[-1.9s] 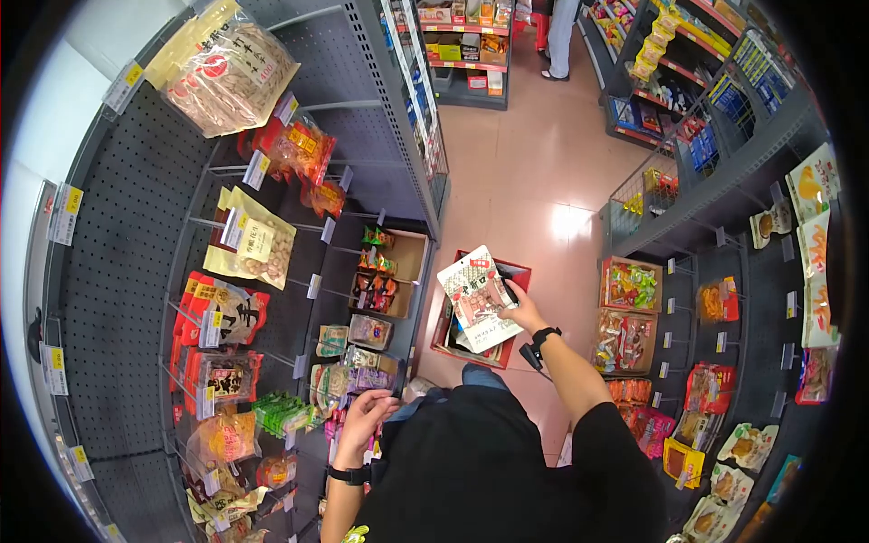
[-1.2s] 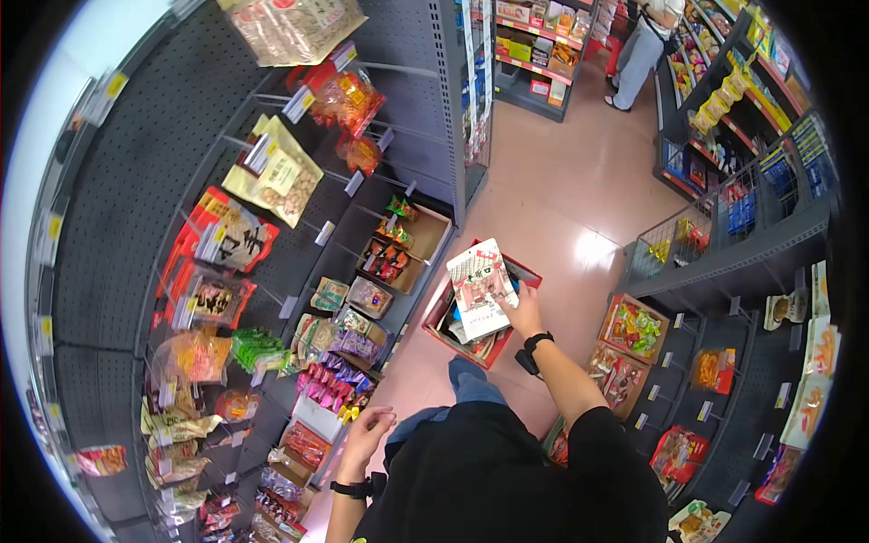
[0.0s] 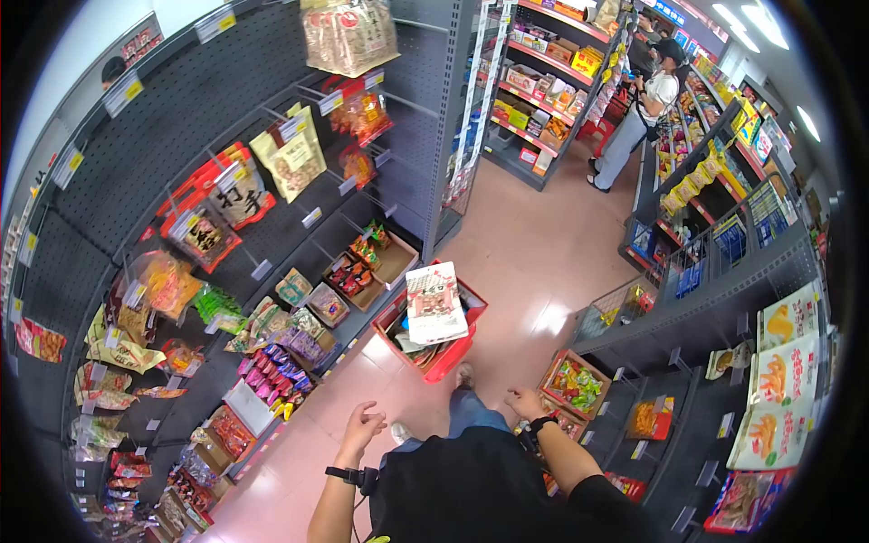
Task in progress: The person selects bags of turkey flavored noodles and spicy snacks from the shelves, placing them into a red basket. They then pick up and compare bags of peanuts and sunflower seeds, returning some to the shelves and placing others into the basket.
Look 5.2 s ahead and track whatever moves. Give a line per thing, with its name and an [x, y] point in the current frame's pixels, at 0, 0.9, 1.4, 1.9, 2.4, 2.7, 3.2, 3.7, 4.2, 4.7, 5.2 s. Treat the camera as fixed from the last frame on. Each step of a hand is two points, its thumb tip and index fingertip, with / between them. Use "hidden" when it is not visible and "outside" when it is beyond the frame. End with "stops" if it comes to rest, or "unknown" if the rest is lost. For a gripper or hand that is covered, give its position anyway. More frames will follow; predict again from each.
white illustrated sunflower seed bag: [434, 303] [434, 303] [434, 303] [434, 303] [434, 303] [445, 259] [441, 239] [398, 183] [377, 150] [300, 90] [301, 60]
red shopping basket: [430, 329] [437, 323] [439, 313] [449, 284] [441, 283] stops
left hand: [383, 415]/[376, 404] [412, 372]/[403, 366] [419, 362]/[411, 360] [449, 325]/[440, 327] [419, 323]/[416, 323] [342, 322]/[343, 322] [310, 310]/[313, 308] [379, 243]/[374, 226] [383, 200]/[363, 187] [292, 137]/[275, 127] [288, 104]/[275, 93]
right hand: [506, 400]/[511, 390] [556, 322]/[552, 323] [567, 393]/[567, 395] [557, 357]/[554, 356] [495, 287]/[496, 286] [468, 273]/[478, 271] [475, 261]/[482, 263] [455, 206]/[463, 207] [431, 188]/[436, 189] outside/[320, 3] outside

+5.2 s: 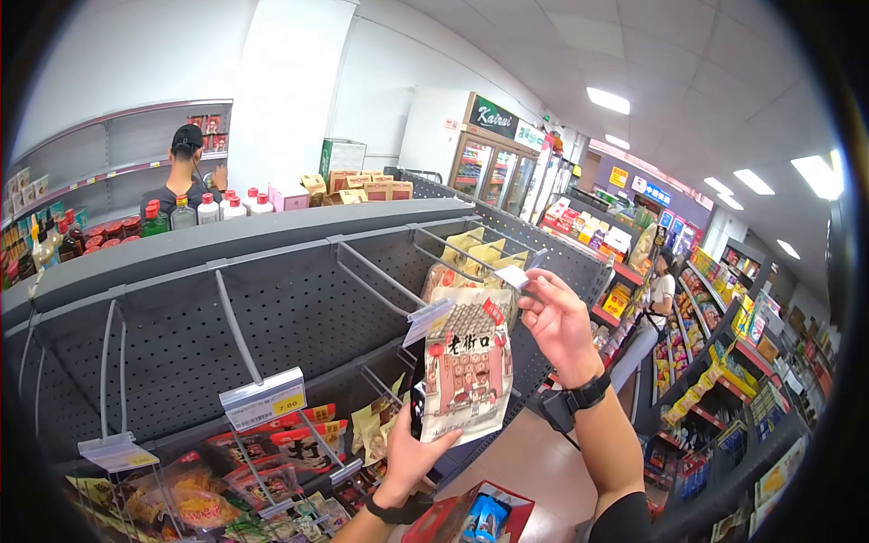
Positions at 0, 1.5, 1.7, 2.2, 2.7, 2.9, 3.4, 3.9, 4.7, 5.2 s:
white illustrated sunflower seed bag: [464, 367] [418, 328] [420, 316] stops
blue sunflower seed bag: [485, 520] [485, 520] [485, 520] [485, 520] [494, 513] [505, 511] [510, 491] [440, 499] [386, 411] [395, 383]
left hand: [459, 431]/[432, 402] [431, 388]/[391, 366] [460, 453]/[449, 440] outside outside outside [507, 512]/[489, 503] [456, 540]/[431, 517] [421, 482]/[384, 449] [427, 452]/[396, 421]
right hand: [545, 280]/[532, 274] [512, 417]/[503, 410] [521, 469]/[521, 462] [497, 542]/[500, 539] [492, 534]/[492, 534] [505, 524]/[507, 524] [523, 522]/[527, 518] [490, 509]/[487, 501] [477, 311]/[462, 294] [477, 309]/[461, 295]

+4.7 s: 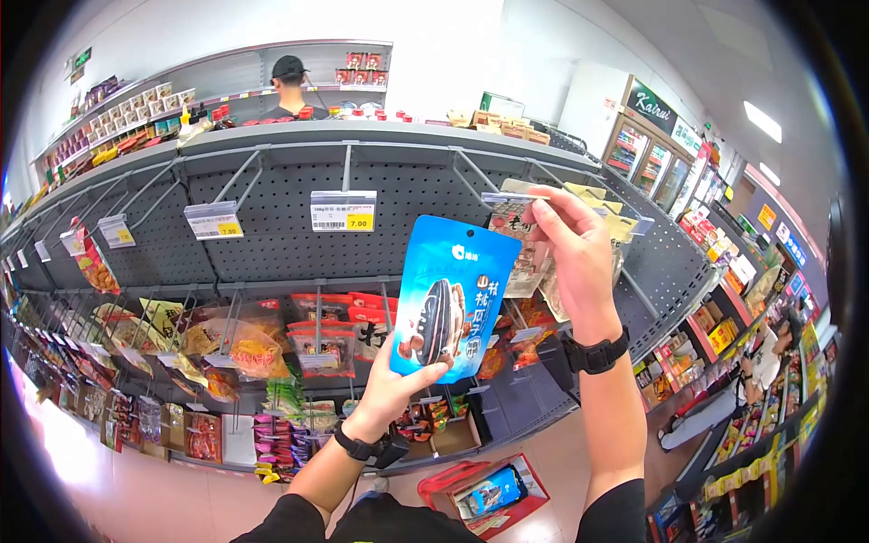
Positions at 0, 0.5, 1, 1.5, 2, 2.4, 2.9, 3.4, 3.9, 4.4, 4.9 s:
blue sunflower seed bag: [449, 300] [468, 279] [446, 236] [440, 221] stops
blue sunflower seed bag: [496, 490] [496, 490] [496, 490] [496, 490] [499, 491] [506, 491] [498, 490] [466, 486] [466, 514] [461, 505] [425, 454]
blue sunflower seed bag: hidden hidden hidden hidden hidden hidden [515, 491] [515, 491] [503, 489] [511, 487] [545, 469]
left hand: [443, 369]/[429, 327] [462, 340]/[450, 304] [457, 286]/[446, 265] [427, 357]/[430, 342] [447, 506]/[445, 506] [454, 508]/[451, 509] [492, 498]/[479, 492] [455, 503]/[454, 490] [457, 532]/[452, 519] [441, 524]/[439, 509] [390, 483]/[404, 463]
right hand: [541, 208]/[533, 192] [541, 206]/[532, 193] [533, 266]/[533, 235] [527, 466]/[526, 464] [477, 507]/[477, 509] [492, 508]/[493, 510] [485, 524]/[489, 524] [489, 501]/[492, 500] [490, 495]/[492, 497] [508, 495]/[507, 499] [553, 490]/[552, 488]

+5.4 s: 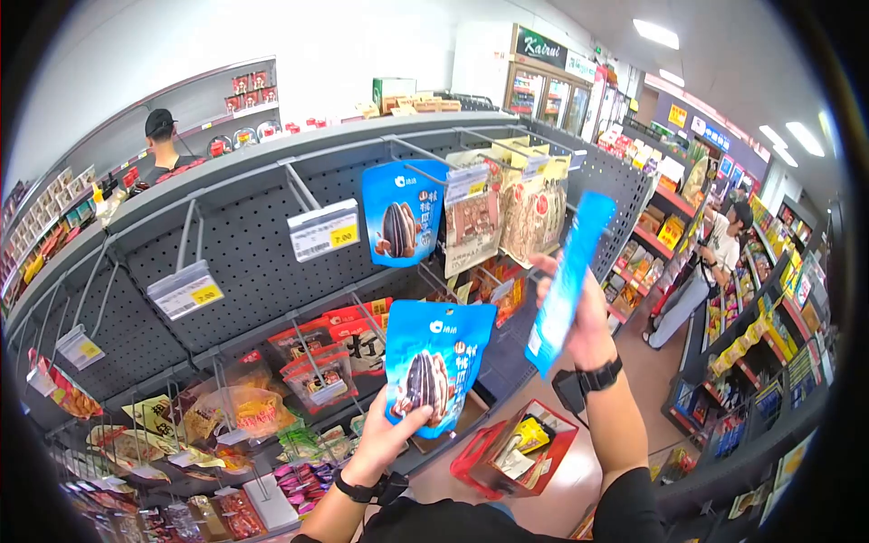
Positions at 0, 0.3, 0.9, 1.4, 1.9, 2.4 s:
blue sunflower seed bag: [434, 367] [419, 315] [438, 259] [421, 239] [396, 204] [396, 204]
blue sunflower seed bag: [569, 284] [521, 203] [524, 194] [515, 208] [491, 272] [409, 298]
left hand: [427, 408]/[419, 382] [425, 356]/[410, 323] [439, 298]/[430, 274] [431, 270]/[421, 252] [427, 336]/[406, 290] [432, 352]/[422, 332]
right hand: [572, 260]/[559, 249] [528, 186]/[507, 176] [532, 171]/[513, 164] [528, 178]/[511, 167] [512, 239]/[496, 239] [494, 227]/[492, 214]

